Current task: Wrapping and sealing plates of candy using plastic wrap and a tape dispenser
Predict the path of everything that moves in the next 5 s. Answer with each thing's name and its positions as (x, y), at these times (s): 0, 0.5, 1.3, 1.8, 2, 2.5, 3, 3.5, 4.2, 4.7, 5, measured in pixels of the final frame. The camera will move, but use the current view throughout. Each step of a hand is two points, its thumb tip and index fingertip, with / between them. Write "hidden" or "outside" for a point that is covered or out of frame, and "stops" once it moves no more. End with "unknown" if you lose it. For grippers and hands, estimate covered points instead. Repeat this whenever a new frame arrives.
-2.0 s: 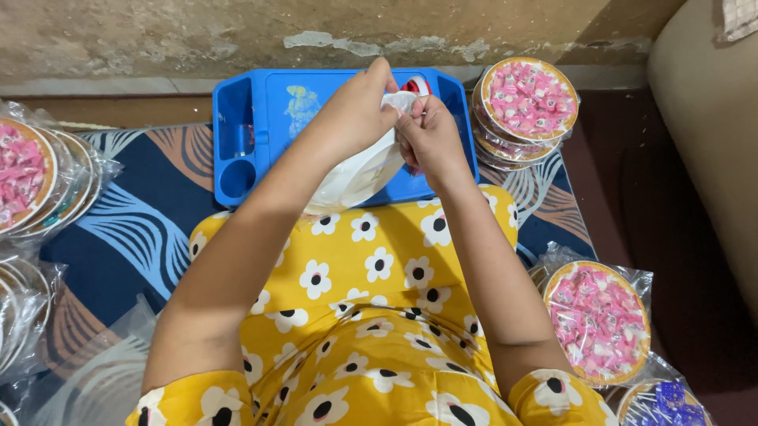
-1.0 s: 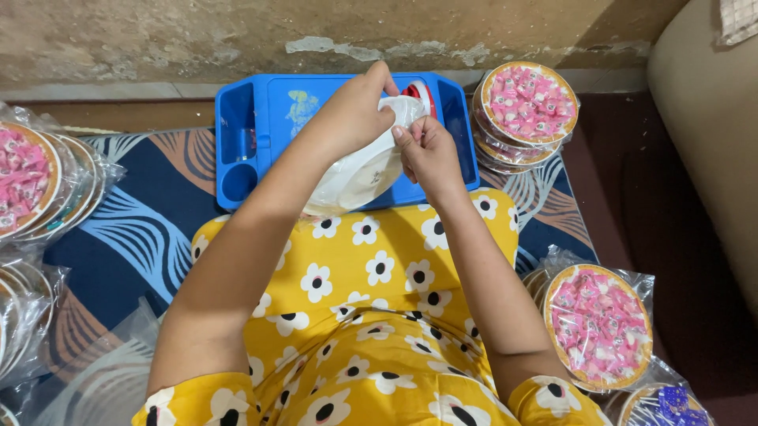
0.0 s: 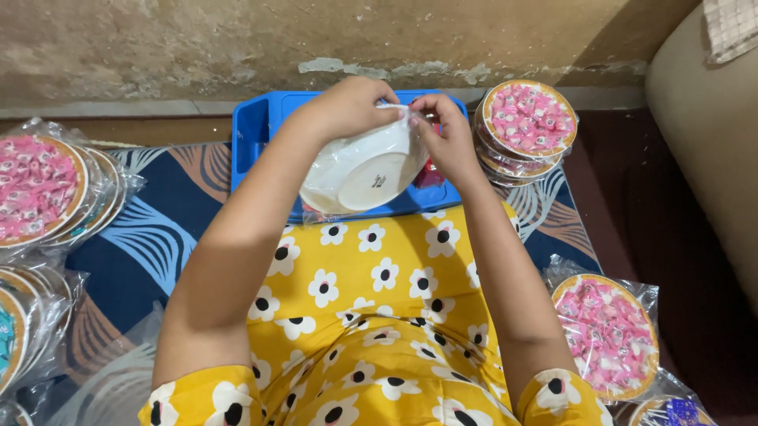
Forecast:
white plate of candy in clear plastic wrap: (366, 162) (371, 161) (367, 169) (373, 170) (372, 171) (367, 176) (377, 175) (350, 164) (357, 161) (361, 159) (364, 160)
left hand: (396, 115)/(392, 107) (331, 133)/(331, 102) (334, 147)/(335, 124) (341, 138)/(347, 138) (337, 148)/(351, 145) (357, 148)/(350, 139) (352, 154)/(347, 156) (325, 157)/(318, 158) (340, 151)/(330, 154) (344, 150)/(334, 155) (347, 150)/(337, 155)
right hand: (416, 123)/(415, 109) (412, 130)/(411, 114) (362, 136)/(354, 130) (369, 135)/(361, 135) (373, 138)/(363, 142) (369, 140)/(361, 148) (434, 108)/(418, 103) (442, 155)/(449, 159) (442, 152)/(440, 164) (443, 185)/(442, 195) (443, 183)/(441, 198)

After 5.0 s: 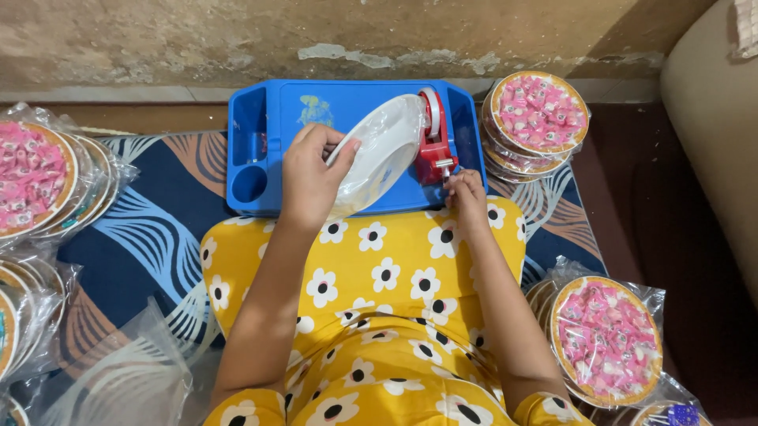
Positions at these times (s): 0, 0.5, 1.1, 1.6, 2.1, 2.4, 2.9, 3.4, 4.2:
left hand: (357, 144)/(346, 149) (358, 145)/(347, 149) (370, 152)/(354, 139) (365, 157)/(348, 142) (367, 154)/(360, 143) (367, 153)/(359, 144) (365, 158)/(356, 145) (363, 165)/(353, 146) (363, 153)/(353, 140)
right hand: (452, 176)/(450, 191) (442, 170)/(451, 185) (411, 141)/(405, 160) (376, 145)/(379, 166) (378, 146)/(380, 165) (376, 148)/(380, 163) (374, 149)/(391, 137) (376, 155)/(393, 146) (370, 148)/(392, 161)

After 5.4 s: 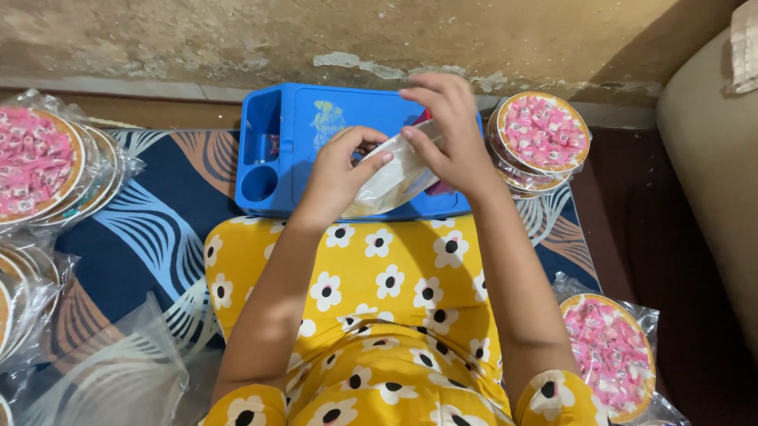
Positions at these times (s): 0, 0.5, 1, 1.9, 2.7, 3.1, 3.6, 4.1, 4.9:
white plate of candy in clear plastic wrap: (397, 172) (389, 161) (354, 152) (375, 162) (376, 163) (380, 169) (389, 168) (394, 168) (395, 166)
left hand: (387, 158)/(385, 147) (270, 145)/(287, 138) (297, 114)/(314, 105) (359, 125)/(365, 103) (354, 127)/(366, 110) (344, 139)/(376, 124) (348, 146)/(386, 131) stops
right hand: (404, 131)/(401, 95) (437, 111)/(438, 120) (428, 152)/(418, 146) (405, 122)/(398, 102) (416, 109)/(406, 98) (421, 118)/(410, 118) (476, 125)/(466, 120) (452, 166)/(451, 168) (454, 192)/(452, 197)

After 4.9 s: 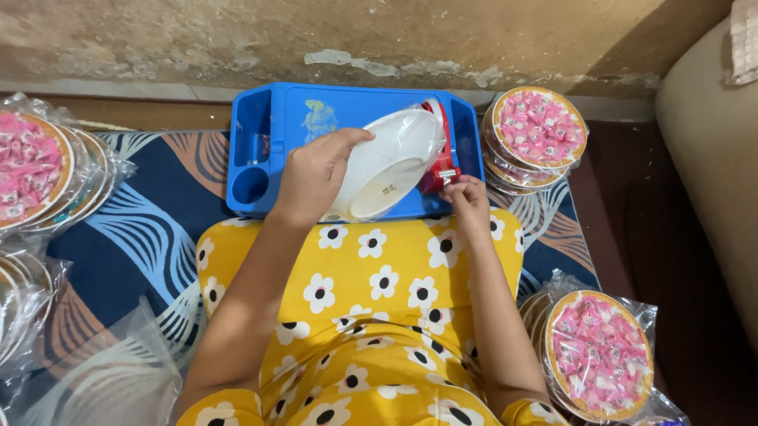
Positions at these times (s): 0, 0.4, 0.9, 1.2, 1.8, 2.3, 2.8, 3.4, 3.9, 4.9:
white plate of candy in clear plastic wrap: (385, 164) (387, 163) (386, 163) (386, 164) (388, 165) (387, 162) (389, 164) (386, 162) (385, 162) (362, 159)
left hand: (335, 143)/(373, 131) (336, 144)/(372, 133) (339, 144)/(375, 132) (348, 146)/(380, 135) (358, 149)/(383, 138) (354, 149)/(385, 135) (354, 148)/(382, 137) (346, 142)/(379, 130) (340, 144)/(377, 128) (318, 122)/(324, 104)
right hand: (450, 189)/(448, 194) (449, 180)/(450, 193) (459, 175)/(453, 185) (421, 158)/(419, 173) (406, 153)/(408, 174) (414, 153)/(426, 149) (407, 166)/(429, 169) (399, 160)/(413, 168) (414, 135)/(424, 121) (434, 147)/(429, 146)

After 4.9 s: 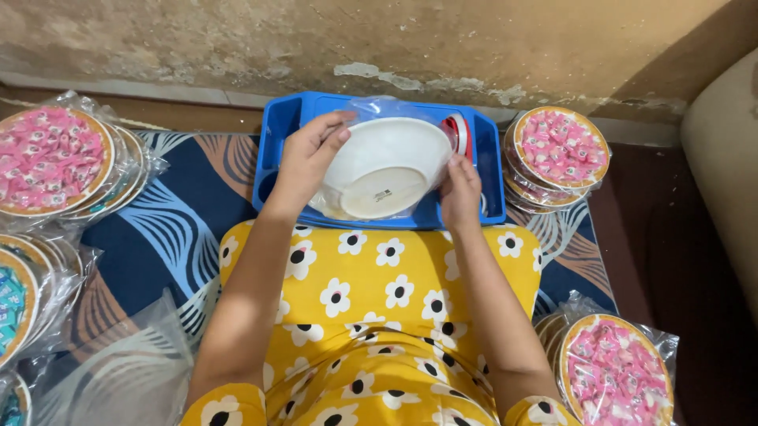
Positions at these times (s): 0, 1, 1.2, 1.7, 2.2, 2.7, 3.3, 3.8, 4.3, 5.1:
white plate of candy in clear plastic wrap: (385, 168) (391, 172) (392, 169) (387, 169) (391, 176) (397, 175) stops
left hand: (347, 130)/(354, 113) (362, 124)/(375, 116) (370, 127)/(378, 110) (364, 125)/(376, 112) (360, 134)/(380, 129) (355, 148)/(382, 138) (360, 152)/(388, 137) (360, 155)/(387, 141) (361, 155)/(387, 140) (362, 163)/(391, 146)
right hand: (456, 160)/(451, 159) (423, 140)/(408, 109) (424, 123)/(408, 113) (427, 115)/(415, 105) (445, 137)/(429, 143) (480, 174)/(476, 175) (481, 191)/(475, 199) (474, 199)/(469, 208) (469, 203)/(475, 208) (440, 170)/(451, 160)

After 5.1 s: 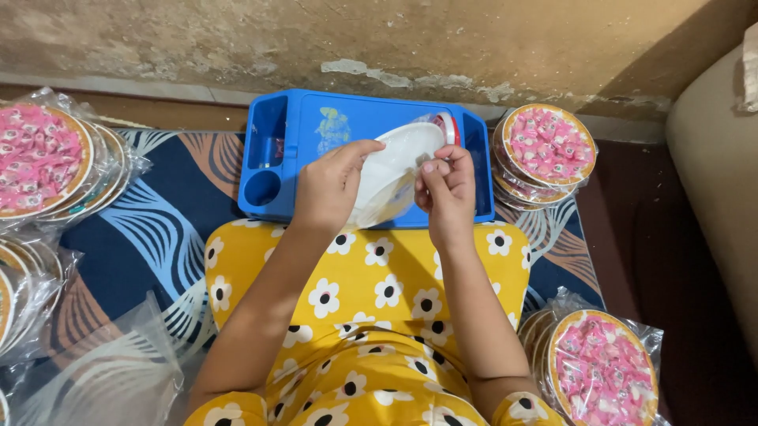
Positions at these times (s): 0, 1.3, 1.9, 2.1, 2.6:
right hand: (430, 165)/(441, 154) (410, 177)/(426, 177) (405, 173)/(419, 180) stops

